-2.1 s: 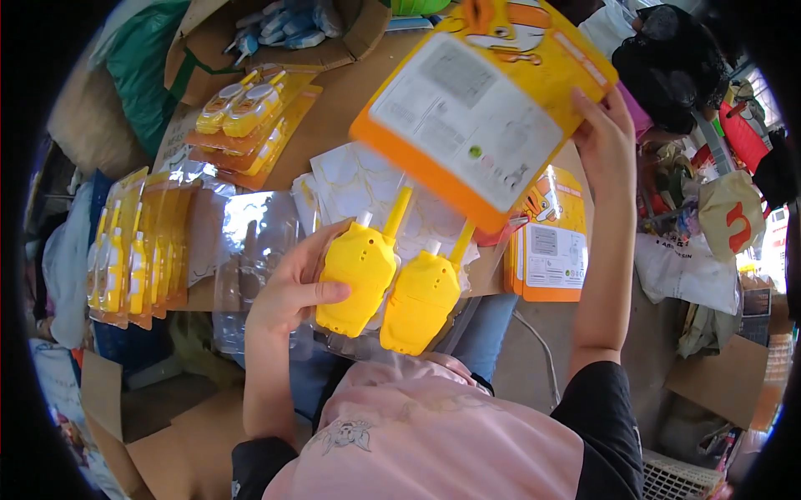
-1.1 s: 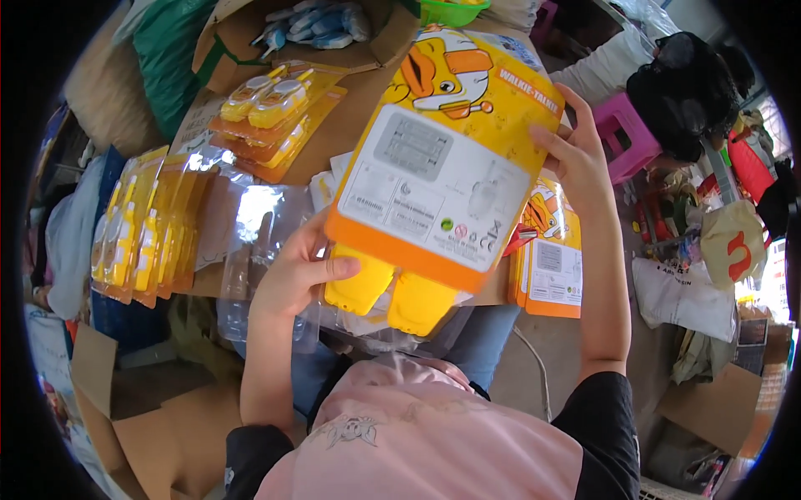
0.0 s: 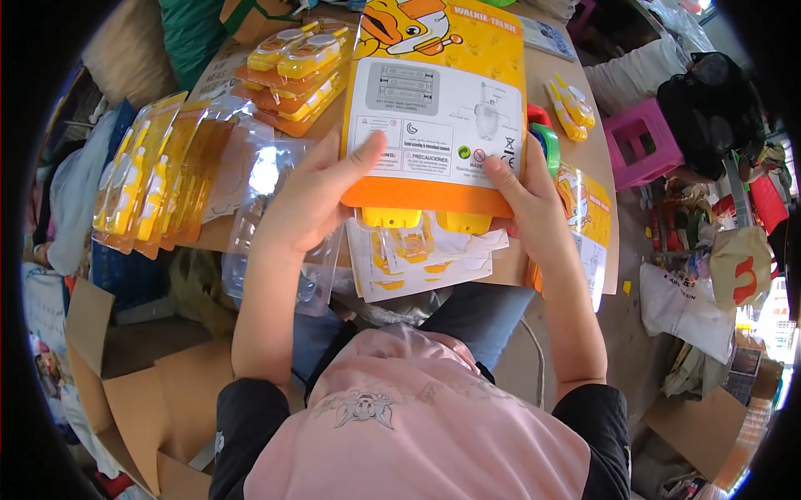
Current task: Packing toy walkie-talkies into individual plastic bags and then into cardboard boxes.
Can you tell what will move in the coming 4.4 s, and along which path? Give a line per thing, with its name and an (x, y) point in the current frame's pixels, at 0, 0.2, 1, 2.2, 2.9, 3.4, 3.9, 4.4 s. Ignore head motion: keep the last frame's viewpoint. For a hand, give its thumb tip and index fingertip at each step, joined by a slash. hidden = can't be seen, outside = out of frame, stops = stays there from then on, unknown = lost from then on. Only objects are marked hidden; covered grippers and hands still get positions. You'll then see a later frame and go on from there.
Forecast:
yellow duck walkie-talkie package card: (436, 106) (433, 117) (391, 153) (405, 116) (380, 134) (364, 128) (381, 127) (381, 124)
left hand: (385, 148)/(382, 119) (385, 158)/(381, 108) (312, 118)/(325, 101) (384, 144)/(386, 125) (285, 122)/(295, 118) (282, 125)/(278, 116) (296, 149)/(293, 127) (282, 212)/(270, 162)
right hand: (492, 156)/(501, 131) (485, 173)/(507, 123) (586, 181)/(577, 150) (407, 201)/(428, 175) (555, 209)/(563, 214) (559, 222)/(555, 222) (562, 211)/(561, 183) (509, 148)/(499, 156)

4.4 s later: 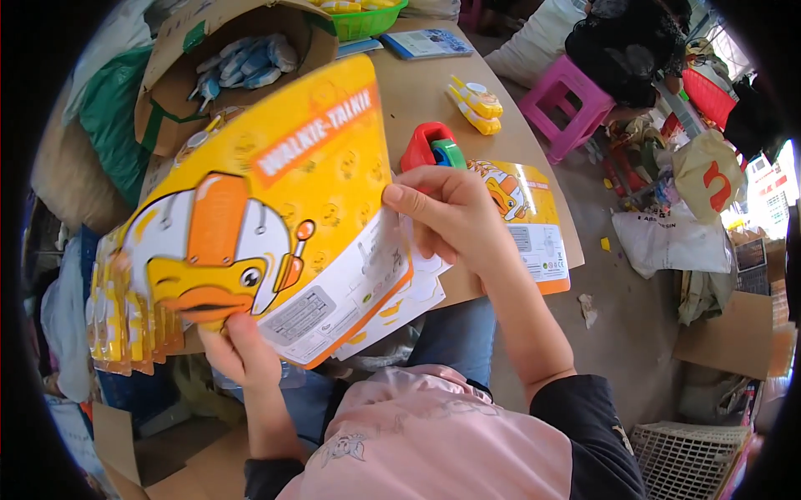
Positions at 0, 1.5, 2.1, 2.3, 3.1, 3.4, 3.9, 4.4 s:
yellow duck walkie-talkie package card: (275, 219) (231, 119) stops
clear plastic blister tray: hidden (282, 319) (232, 265) (254, 250) (303, 222) (316, 222) (350, 212) (332, 230)
yellow toy walkie-talkie: (482, 100) hidden (442, 98) (419, 48) (255, 258) (268, 259) (312, 241) (307, 250)
yellow toy walkie-talkie: (477, 117) (477, 117) (477, 117) (477, 117) (477, 117) (427, 107) (369, 198) (355, 215)
left hand: (228, 317)/(206, 278) (224, 328)/(213, 325) (178, 304)/(175, 301) (211, 295)/(198, 259) (265, 252)/(243, 234) (278, 252)/(253, 235) (319, 243)/(288, 223) (296, 247)/(273, 226)
right hand: (390, 193)/(392, 200) (328, 69)/(331, 43) (453, 121)/(454, 83) (436, 69)/(443, 50) (430, 114)/(438, 82) (429, 117)/(425, 88) (391, 191)/(383, 148) (528, 187)/(523, 179)

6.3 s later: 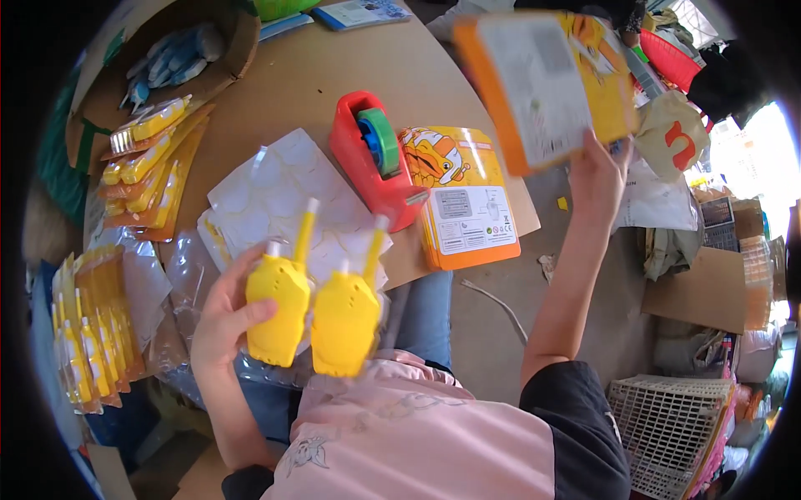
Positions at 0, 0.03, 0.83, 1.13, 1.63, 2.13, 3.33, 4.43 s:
yellow duck walkie-talkie package card: (547, 90) (538, 73) (417, 84) (396, 106) (356, 156) (295, 220) (248, 217) (215, 196)
left hand: (273, 307)/(269, 248) (278, 311)/(276, 249) (274, 317)/(270, 245) (270, 321)/(269, 248) (273, 311)/(269, 243) (250, 243)/(265, 221) (202, 221)/(211, 200) (196, 247)/(207, 244)
right hand: (589, 135)/(614, 121) (581, 126)/(606, 108) (497, 104)/(531, 67) (476, 113)/(511, 73) (446, 67)/(496, 29) (391, 110)/(406, 39) (381, 149)/(392, 101) (264, 267)/(297, 254)

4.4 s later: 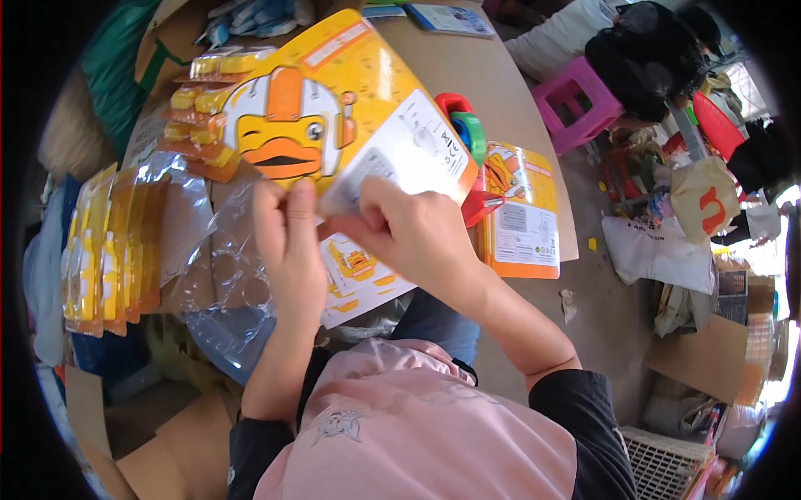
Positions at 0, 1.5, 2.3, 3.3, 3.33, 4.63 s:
yellow duck walkie-talkie package card: (350, 137) (330, 170) (344, 200) (227, 43) (227, 53) (245, 37)
clear plastic blister tray: (225, 269) (225, 269) (225, 269) (269, 260) (267, 262) (338, 112)
left hand: (289, 185)/(298, 187) (236, 230)/(249, 229) (229, 228)/(246, 230) (212, 281)/(202, 276) (213, 279)/(205, 279) (193, 439)/(167, 424)
right hand: (351, 226)/(389, 221) (457, 160)/(477, 107) (434, 203)/(438, 211) (221, 34)/(236, 11) (215, 49)/(229, 27) (292, 78)/(252, 36)

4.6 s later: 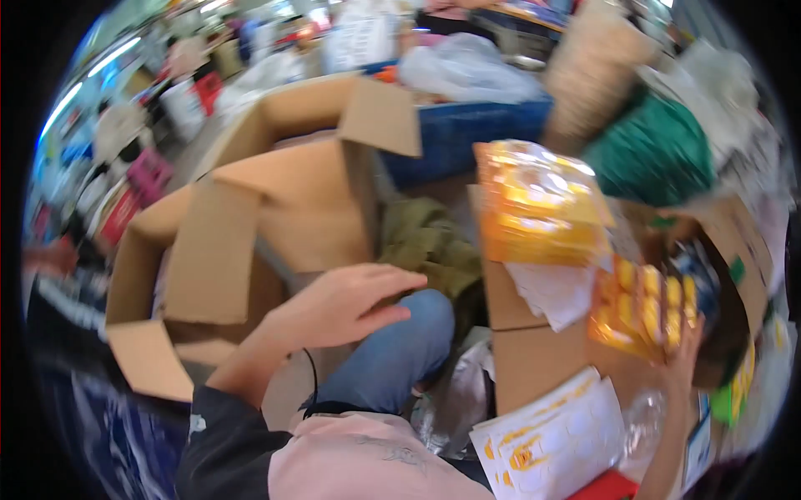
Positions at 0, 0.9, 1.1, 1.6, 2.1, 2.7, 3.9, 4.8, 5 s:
yellow duck walkie-talkie package card: (670, 309) (670, 309) (670, 309) (642, 311) (512, 239) (246, 331) (89, 410) (75, 333) (83, 308)
yellow duck walkie-talkie package card: (688, 306) (692, 307) (680, 313) (646, 264) (569, 181) (203, 240) (174, 274) (183, 288) (183, 288)
open cardboard box with blue toy packs: (188, 294) (182, 291) (174, 294) (167, 307) (168, 326) stops
left hand: (403, 312)/(417, 281) (170, 340)/(157, 330) (175, 343)/(160, 341) (207, 364)/(193, 364) (128, 318)/(159, 311) (138, 247)/(168, 235) unknown
right hand: (657, 356)/(690, 316) (695, 337)/(716, 310) (660, 339)/(691, 317) (706, 324)/(739, 317) (605, 297)/(645, 226) (267, 273)/(273, 182) (170, 249)/(165, 244) (147, 292)/(141, 274) (110, 288)/(102, 270)

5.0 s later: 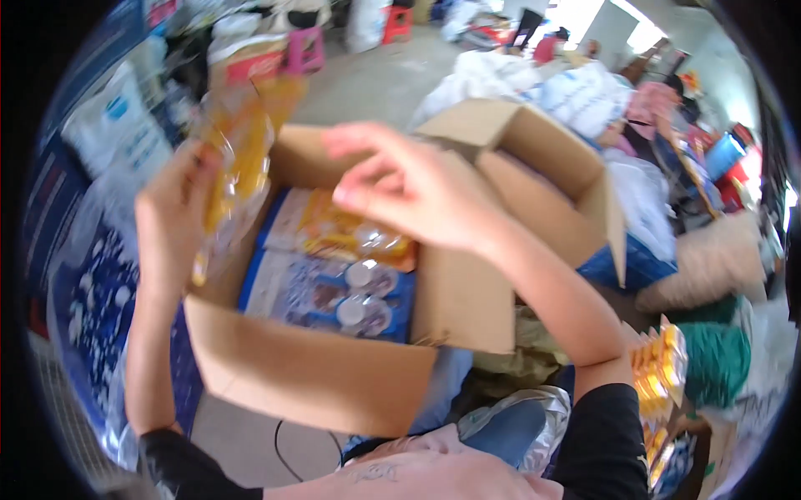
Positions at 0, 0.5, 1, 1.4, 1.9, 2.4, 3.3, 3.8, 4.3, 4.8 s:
yellow duck walkie-talkie package card: (238, 169) (314, 277) hidden hidden hidden (365, 303) stops
packaged yellow walkie-talkie pair: (652, 464) (652, 464) (660, 468) (647, 465) (646, 380) (312, 164) (350, 226) stops
packaged yellow walkie-talkie pair: (645, 456) (645, 456) (645, 456) (645, 456) (645, 456) (645, 456) (647, 459) (642, 476) (697, 470) (676, 499)
left hand: (215, 167)/(223, 148) (290, 322)/(304, 262) (402, 268)/(433, 233) (413, 233)/(422, 201) (648, 408)/(706, 362) (266, 125)/(257, 112) (394, 198)/(382, 177) (619, 342)/(635, 328) (639, 431)/(622, 438) (648, 453)/(645, 455)
right hand: (350, 199)/(337, 148) (590, 394)/(587, 361) (694, 454)/(699, 447) (651, 484)/(670, 470) (678, 421)/(710, 393) (680, 387)/(701, 352) (626, 469)/(651, 462) (628, 475)/(651, 468) (676, 493)/(697, 484) outside

